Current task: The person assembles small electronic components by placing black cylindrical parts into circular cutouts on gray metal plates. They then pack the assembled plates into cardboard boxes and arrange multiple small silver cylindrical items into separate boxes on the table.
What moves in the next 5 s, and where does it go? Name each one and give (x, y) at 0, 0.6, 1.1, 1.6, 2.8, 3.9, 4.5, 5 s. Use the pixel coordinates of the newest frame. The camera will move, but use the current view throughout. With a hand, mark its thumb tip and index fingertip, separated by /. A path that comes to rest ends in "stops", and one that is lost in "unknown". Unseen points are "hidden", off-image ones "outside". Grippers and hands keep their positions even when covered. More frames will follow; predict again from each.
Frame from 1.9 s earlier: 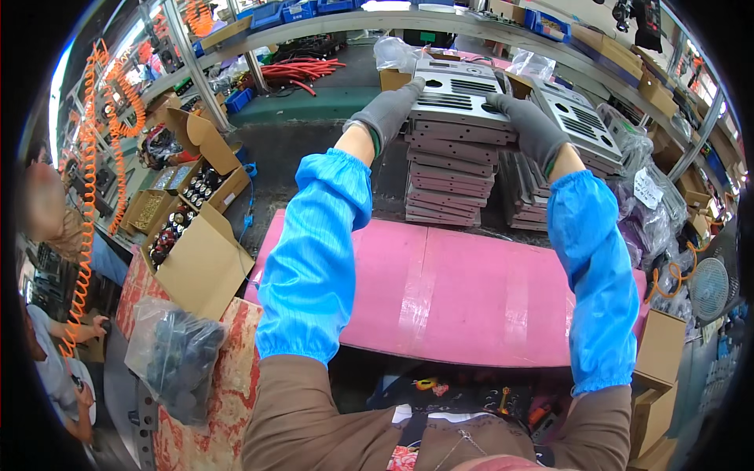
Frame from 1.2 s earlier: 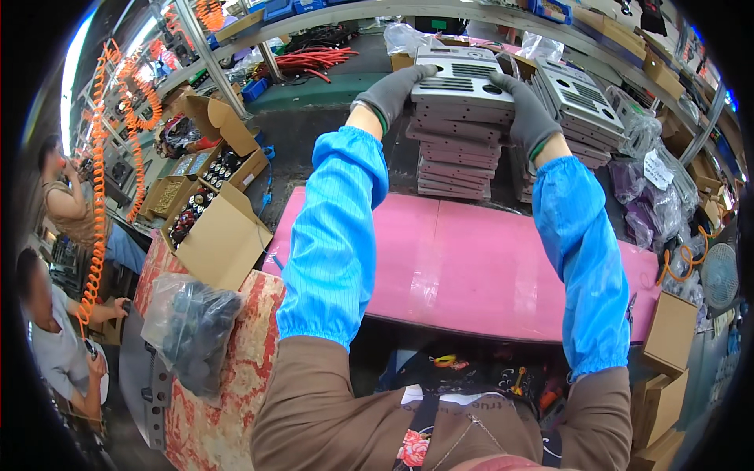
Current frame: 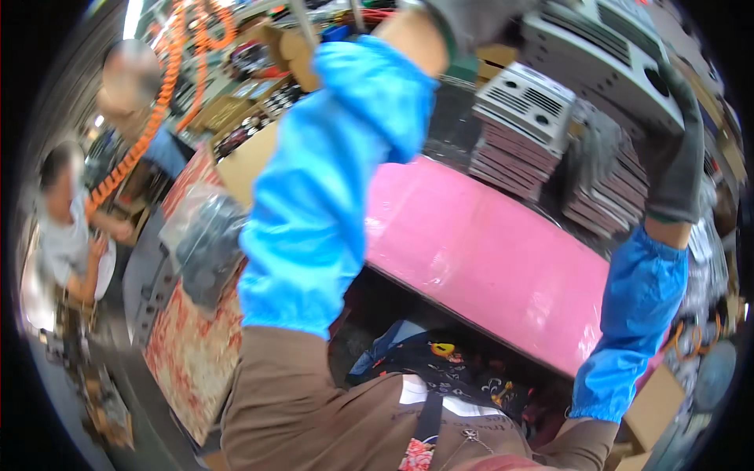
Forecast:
gray vented metal plate: (601, 41) (453, 98) (398, 217) (395, 203) (521, 313) (578, 334) (578, 334) (583, 338)
gray vented metal plate: hidden hidden hidden hidden (397, 215) (518, 289) (529, 302) (538, 314)
gray vented metal plate: hidden hidden hidden hidden hidden (457, 223) (470, 232) (475, 249)
black-handled scissors: hidden hidden hidden hidden (609, 380) (622, 362) (601, 416) (589, 440)
left hand: outside/(578, 17) (366, 45)/(393, 37) (382, 209)/(386, 186) (370, 179)/(365, 174) (426, 258)/(412, 221) (482, 288)/(499, 263) (468, 266)/(474, 262) (513, 264)/(510, 263)
right hand: (665, 83)/(655, 54) (543, 148)/(535, 83) (432, 235)/(438, 210) (429, 233)/(445, 214) (499, 339)/(514, 317) (616, 365)/(631, 361) (601, 419)/(620, 406) (540, 355)/(547, 356)

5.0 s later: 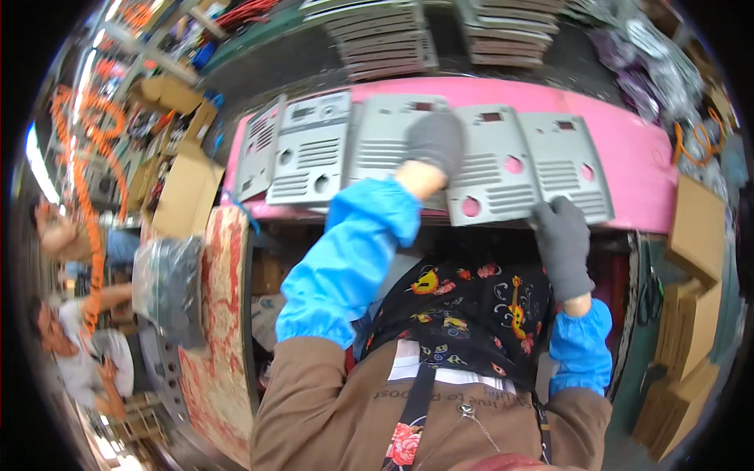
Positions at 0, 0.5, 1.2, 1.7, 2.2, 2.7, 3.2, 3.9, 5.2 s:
gray vented metal plate: (565, 167) (621, 168) (632, 173) stops
gray vented metal plate: (491, 165) (557, 156) (545, 182) (545, 182) (545, 182) (545, 182) (545, 182) hidden hidden
gray vented metal plate: (398, 144) (451, 143) (485, 145) (505, 146) (480, 118) stops
gray vented metal plate: (310, 150) (310, 150) (315, 147) (304, 105) (422, 152) stops
gray vented metal plate: hidden hidden hidden hidden (319, 138) (390, 127) (572, 133) (597, 164) (597, 164)
gray vented metal plate: hidden hidden hidden hidden hidden (309, 167) (294, 128) (447, 139) (520, 172)
gray vented metal plate: hidden hidden hidden hidden hidden hidden (314, 158) (314, 158) (308, 138)
gray vented metal plate: (259, 148) (259, 148) (259, 148) (259, 148) (259, 148) (259, 148) (259, 148) (259, 148) (250, 166)
left hand: (447, 137)/(446, 139) (503, 125)/(500, 119) (346, 194)/(324, 189) (240, 154)/(248, 144) (361, 150)/(350, 145) (313, 129)/(299, 111) (287, 169)/(282, 173) (396, 197)/(385, 172) (292, 179)/(296, 177)
right hand: (534, 218)/(542, 216) (598, 217)/(601, 210) (467, 206)/(473, 193) (482, 203)/(496, 157) (460, 173)/(463, 140) (441, 155)/(411, 129) (600, 174)/(581, 146) (494, 174)/(496, 146) (565, 197)/(554, 179)

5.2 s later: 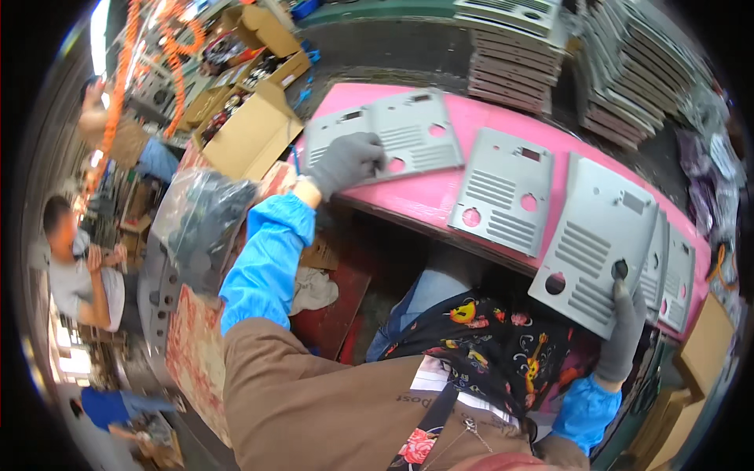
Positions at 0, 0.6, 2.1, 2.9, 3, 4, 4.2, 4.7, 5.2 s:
gray vented metal plate: (595, 245) (588, 261) (525, 241) (511, 237) (504, 235) (475, 217) (464, 169) (454, 155) (357, 139)
gray vented metal plate: (415, 133) (403, 144) (395, 140) (395, 140) (395, 140) (395, 140) (395, 140) (382, 137) (363, 140)
gray vented metal plate: (336, 135) (332, 128) (334, 132) (334, 132) (334, 132) (334, 132) (334, 133) (318, 126) (319, 115)
open cardboard box of parts: (245, 130) (245, 130) (241, 125) (224, 122) (218, 129) (202, 107) (235, 120) stops
left hand: (375, 165)/(379, 164) (359, 137)/(374, 126) (303, 100)/(296, 83) (253, 125)/(251, 123) (246, 116)/(243, 115) (283, 98)/(277, 98) (315, 126)/(313, 121) (358, 128)/(351, 121) (330, 129)/(334, 114)
right hand: (624, 282)/(618, 262) (618, 296)/(612, 273) (572, 277)/(562, 256) (564, 272)/(559, 255) (559, 270)/(557, 253) (552, 255)/(544, 239) (519, 194)/(523, 175) (478, 169)/(493, 155) (495, 221)/(504, 196)

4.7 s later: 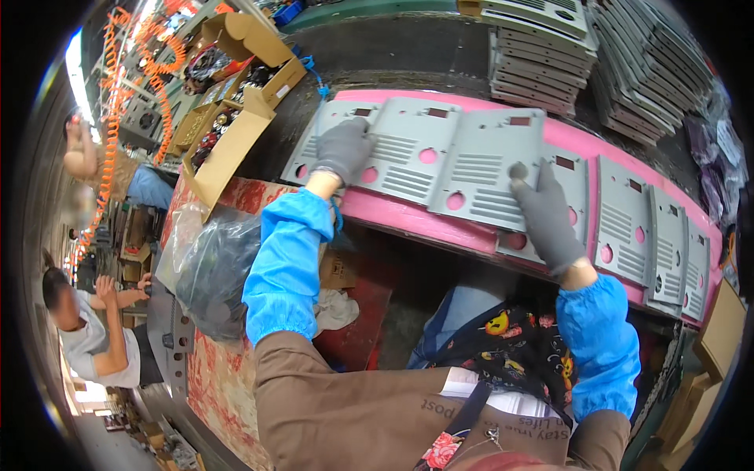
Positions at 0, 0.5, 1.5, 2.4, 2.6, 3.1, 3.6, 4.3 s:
gray vented metal plate: (696, 273) (696, 273) (696, 273) (659, 233) (662, 245) (666, 263) stops
gray vented metal plate: (668, 250) (668, 250) (715, 256) (697, 263) (695, 273) (694, 279) stops
gray vented metal plate: (489, 167) (364, 151) stops
gray vented metal plate: (406, 150) (380, 153) (320, 144) stops
gray vented metal plate: (330, 141) (327, 128) (273, 141) stops
flat brown cardboard box: (721, 327) (721, 327) (721, 327) (721, 327) (721, 327) (717, 333) hidden (684, 198)
left hand: (373, 139)/(362, 131) (340, 141)/(342, 124) (558, 175)/(583, 157) (639, 251)/(634, 237) (641, 260)/(636, 246) (668, 300)/(673, 288) (686, 339)/(698, 311) (657, 207)/(651, 193)
right hand: (516, 183)/(527, 163) (542, 241)/(549, 214) (709, 284)/(711, 279) (688, 278)/(689, 276) (678, 291)/(678, 286) unknown

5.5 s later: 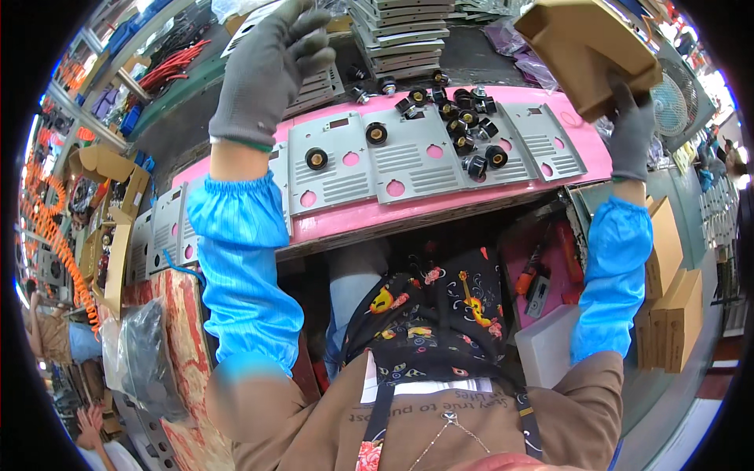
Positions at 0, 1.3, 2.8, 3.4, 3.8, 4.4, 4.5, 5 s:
flat brown cardboard box: (589, 57) (542, 226) (696, 244) (689, 239) (681, 243) (734, 243) hidden outside
left hand: (283, 8)/(316, 2) (437, 201)/(444, 169) (439, 206)/(436, 172) (437, 206)/(430, 172) (437, 207)/(435, 173) (505, 95)/(511, 65) (511, 111)/(515, 80) (527, 181)/(542, 150)
right hand: (614, 77)/(622, 69) (585, 276)/(569, 257) (716, 262)/(724, 263) (696, 245)/(713, 227) (693, 255)/(700, 236) unknown

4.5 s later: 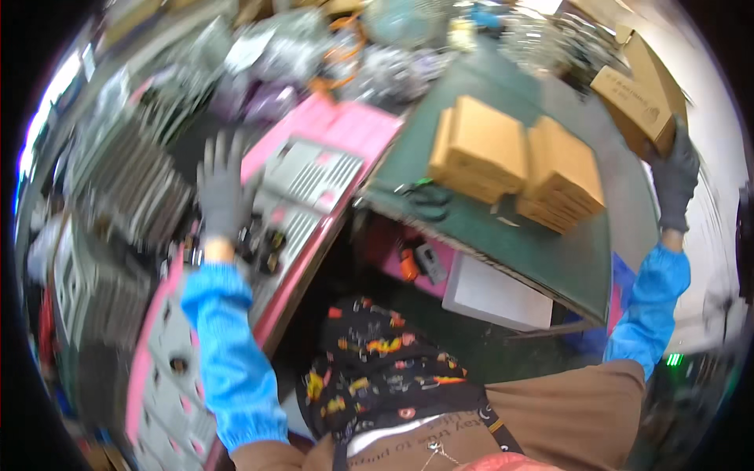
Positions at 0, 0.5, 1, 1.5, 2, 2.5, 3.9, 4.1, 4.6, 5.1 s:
flat brown cardboard box: (640, 100) (635, 354) (577, 424) (527, 466) hidden hidden hidden hidden hidden hidden
black cylindrical connector: (275, 239) (275, 239) (275, 239) (275, 239) (275, 239) (271, 238) (296, 271) (306, 277) (216, 272) (185, 292)
black cylindrical connector: (269, 264) (269, 264) (269, 264) (269, 264) (269, 264) (269, 264) (269, 264) (269, 264) (229, 282) hidden
left hand: (261, 173)/(243, 143) (322, 217)/(313, 177) (309, 209)/(297, 170) (304, 219)/(299, 182) (323, 325)/(318, 290) (293, 340)/(285, 317) (301, 288)/(288, 260) (305, 292)/(296, 264) (200, 276)/(225, 276) (166, 292)/(187, 294)
right hand: (660, 147)/(677, 119) (643, 353)/(664, 353) unknown

